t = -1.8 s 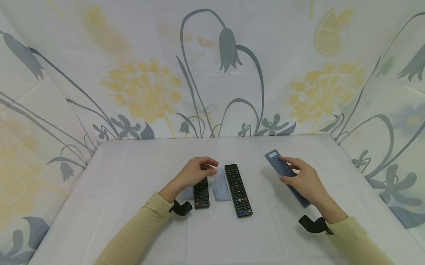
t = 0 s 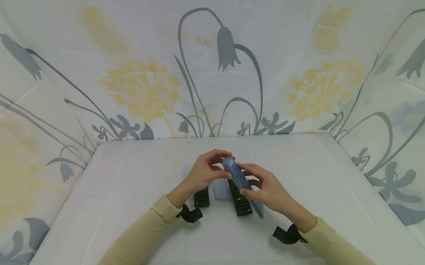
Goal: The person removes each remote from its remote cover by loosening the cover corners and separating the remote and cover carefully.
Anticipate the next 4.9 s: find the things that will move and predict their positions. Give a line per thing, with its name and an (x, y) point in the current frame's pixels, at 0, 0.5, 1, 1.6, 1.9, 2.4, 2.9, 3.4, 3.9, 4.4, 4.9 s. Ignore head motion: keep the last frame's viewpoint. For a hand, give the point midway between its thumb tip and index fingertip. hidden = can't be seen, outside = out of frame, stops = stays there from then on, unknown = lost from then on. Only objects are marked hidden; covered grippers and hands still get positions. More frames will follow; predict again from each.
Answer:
black remote with white sticker: (244, 186) (244, 187) (243, 186) (227, 192) (223, 190) stops
translucent blue remote cover: (244, 186) (244, 187) (244, 188) (226, 193) (222, 191) stops
left hand: (234, 165) (233, 163) (233, 162) (228, 171) (226, 173) (223, 174) (218, 174) (216, 170) (215, 170) (214, 168) (215, 166)
right hand: (239, 177) (237, 176) (238, 175) (228, 181) (225, 180) (226, 175) (224, 175) (225, 172) (226, 172) stops

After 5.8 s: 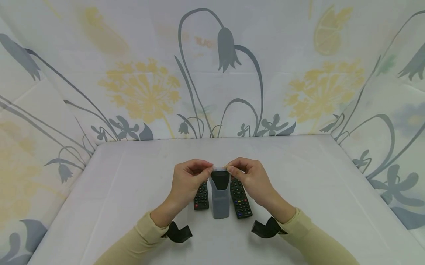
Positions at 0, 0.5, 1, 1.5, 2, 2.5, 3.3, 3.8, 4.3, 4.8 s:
left hand: (215, 167) (215, 167) (216, 167) (215, 169) (215, 171) (213, 178) (214, 181) (214, 183) (214, 185) (214, 188)
right hand: (228, 169) (228, 169) (228, 169) (228, 170) (232, 172) (231, 178) (231, 182) (232, 185) (232, 188) (233, 190)

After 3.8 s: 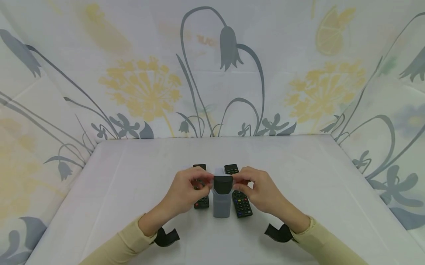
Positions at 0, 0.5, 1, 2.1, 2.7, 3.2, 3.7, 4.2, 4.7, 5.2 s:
translucent blue remote cover: (222, 199) (222, 200) (222, 201) (222, 203) (222, 204) (222, 207) stops
left hand: (215, 183) (215, 184) (215, 187) (216, 192) (215, 195) (215, 199) (215, 202) stops
right hand: (233, 185) (233, 187) (234, 190) (234, 196) (234, 198) (235, 201) (234, 203) (233, 206) stops

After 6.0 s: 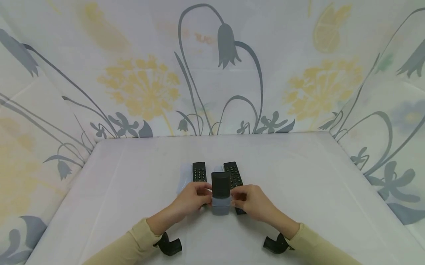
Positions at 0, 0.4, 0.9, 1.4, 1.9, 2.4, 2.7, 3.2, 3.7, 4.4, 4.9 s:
black remote with white sticker: (220, 193) (220, 191) (222, 192) (222, 198) (222, 195) (221, 195) (222, 192) (221, 190) (223, 190) (226, 188) (231, 179)
translucent blue remote cover: (220, 205) (220, 203) (222, 204) (221, 208) (221, 207) (221, 207) (222, 206) (222, 204) (223, 205) (223, 204) (218, 191)
left hand: (216, 194) (215, 193) (217, 196) (216, 199) (215, 202) (215, 203) (215, 202) (214, 201) (215, 201) (216, 200) (213, 189)
right hand: (232, 199) (228, 197) (230, 197) (231, 201) (231, 202) (232, 204) (232, 201) (231, 197) (233, 185) (234, 175) (245, 166)

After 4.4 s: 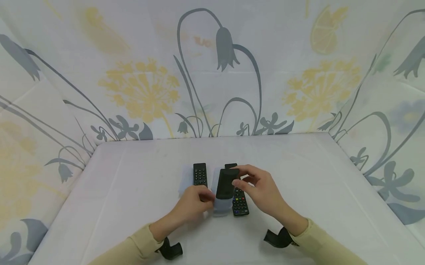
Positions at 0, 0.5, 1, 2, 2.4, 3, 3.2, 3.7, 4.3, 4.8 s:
black remote with white sticker: (226, 189) (230, 180) (234, 177) (230, 177) (229, 178) (227, 179) (227, 178) (229, 179) stops
translucent blue remote cover: (222, 205) (218, 192) (215, 183) (210, 177) (209, 177) (205, 176) stops
left hand: (216, 201) (213, 191) (208, 183) (205, 178) (203, 180) (201, 173) (201, 171) (199, 172) (197, 172) (195, 174)
right hand: (234, 176) (245, 167) (251, 164) (249, 170) (248, 173) (245, 179) (246, 178) (247, 177) (249, 178) (251, 180)

